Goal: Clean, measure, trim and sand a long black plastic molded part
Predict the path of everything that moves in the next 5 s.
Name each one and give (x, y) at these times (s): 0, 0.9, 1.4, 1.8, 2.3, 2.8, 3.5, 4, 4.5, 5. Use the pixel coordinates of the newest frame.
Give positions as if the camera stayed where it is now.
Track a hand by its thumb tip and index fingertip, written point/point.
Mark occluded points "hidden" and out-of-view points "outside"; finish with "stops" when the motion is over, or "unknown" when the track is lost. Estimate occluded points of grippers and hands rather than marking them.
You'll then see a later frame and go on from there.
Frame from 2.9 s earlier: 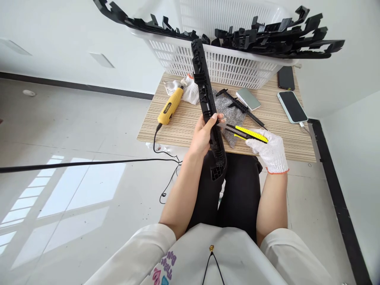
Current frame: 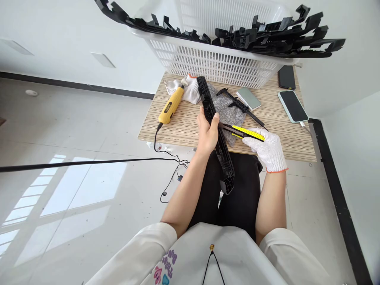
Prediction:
long black plastic molded part: (216, 135) (216, 138) (218, 138) (211, 135) (211, 134) (213, 135) (214, 141) (216, 146) (215, 148) (217, 151)

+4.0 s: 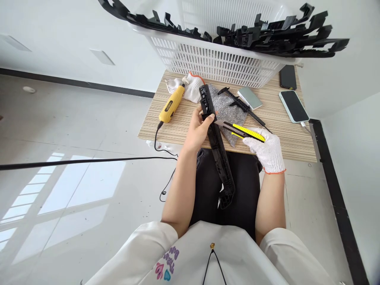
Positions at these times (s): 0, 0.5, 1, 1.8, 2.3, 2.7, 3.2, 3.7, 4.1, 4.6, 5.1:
long black plastic molded part: (217, 146) (216, 147) (218, 150) (219, 151) (218, 155) (220, 156) (219, 159) (218, 164) (217, 166) (218, 167) (219, 169)
left hand: (216, 113)/(210, 108) (215, 111)/(207, 108) (208, 109)/(212, 108) (213, 110)/(214, 111) (218, 110)/(214, 115) (212, 108)/(217, 116) (215, 110)/(212, 114) (212, 109)/(212, 108) (206, 103)/(208, 115) (209, 106)/(215, 114) (212, 112)/(217, 110)

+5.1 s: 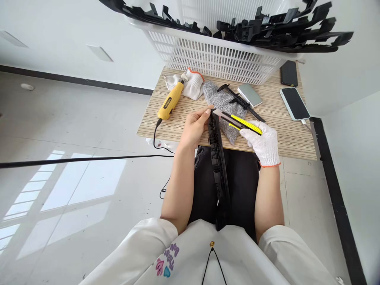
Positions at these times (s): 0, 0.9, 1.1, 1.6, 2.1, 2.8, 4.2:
long black plastic molded part: (218, 166) (218, 166) (219, 167) (219, 166) (219, 167) (219, 166) (217, 139)
yellow utility knife: (240, 123) (244, 128) (244, 129) (243, 137) (255, 122) (257, 124) (250, 129)
left hand: (211, 109)/(216, 107) (212, 109)/(216, 108) (213, 110)/(217, 106) (219, 123)/(216, 104) (221, 130)/(218, 105) (221, 129)/(216, 103) (212, 110)/(213, 111)
right hand: (241, 132)/(242, 126) (243, 138)/(246, 132) (243, 140)/(245, 132) (244, 142)/(246, 135) (254, 134)/(256, 127) (256, 136)/(257, 130) (250, 137)/(252, 131)

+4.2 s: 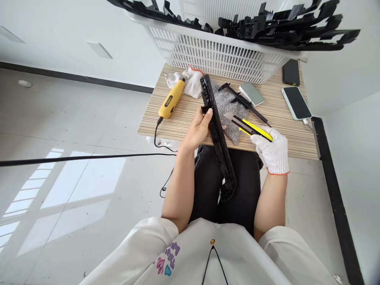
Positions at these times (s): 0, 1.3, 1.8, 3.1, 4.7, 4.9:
long black plastic molded part: (218, 138) (216, 144) (218, 143) (214, 134) (215, 128) (216, 122)
yellow utility knife: (251, 128) (246, 135) (247, 132) (253, 131) (244, 131) (246, 129)
left hand: (214, 108)/(214, 110) (221, 115)/(216, 103) (222, 119)/(220, 109) (226, 129)/(217, 114) (226, 123)/(222, 112) (228, 127)/(220, 113)
right hand: (251, 137)/(253, 130) (246, 143)/(248, 135) (247, 139)/(249, 133) (252, 140)/(253, 134) (243, 139)/(245, 132) (245, 137)/(247, 131)

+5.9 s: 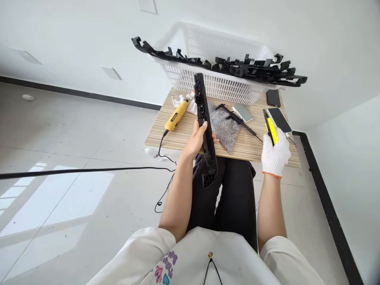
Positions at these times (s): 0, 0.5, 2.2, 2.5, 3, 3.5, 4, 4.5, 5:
long black plastic molded part: (206, 131) (204, 131) (203, 141) (202, 142) (202, 143) (205, 144) (204, 148) (205, 148) (205, 145)
yellow utility knife: (271, 128) (257, 128) (264, 133) stops
gray-green and white sanding pad: (243, 112) (243, 112) (230, 108) (217, 91) (200, 81) (210, 83) (206, 92) (208, 89) (211, 88)
left hand: (208, 122)/(206, 124) (211, 137)/(211, 124) (204, 136)/(206, 126) (205, 132)/(205, 130) (211, 126)/(205, 130) (212, 129)/(206, 130) stops
right hand: (266, 135)/(274, 129) (258, 135)/(262, 124) (233, 113)/(234, 103) (223, 97)/(225, 81) (202, 84)/(206, 76) (210, 85)/(213, 77) (210, 93)/(212, 84) stops

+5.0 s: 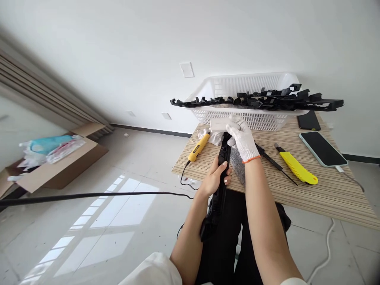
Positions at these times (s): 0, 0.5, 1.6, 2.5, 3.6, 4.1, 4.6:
right hand: (225, 126)/(229, 120) (228, 127)/(231, 121) (234, 124)/(237, 123) (230, 128)/(232, 124) (233, 127)/(234, 123) stops

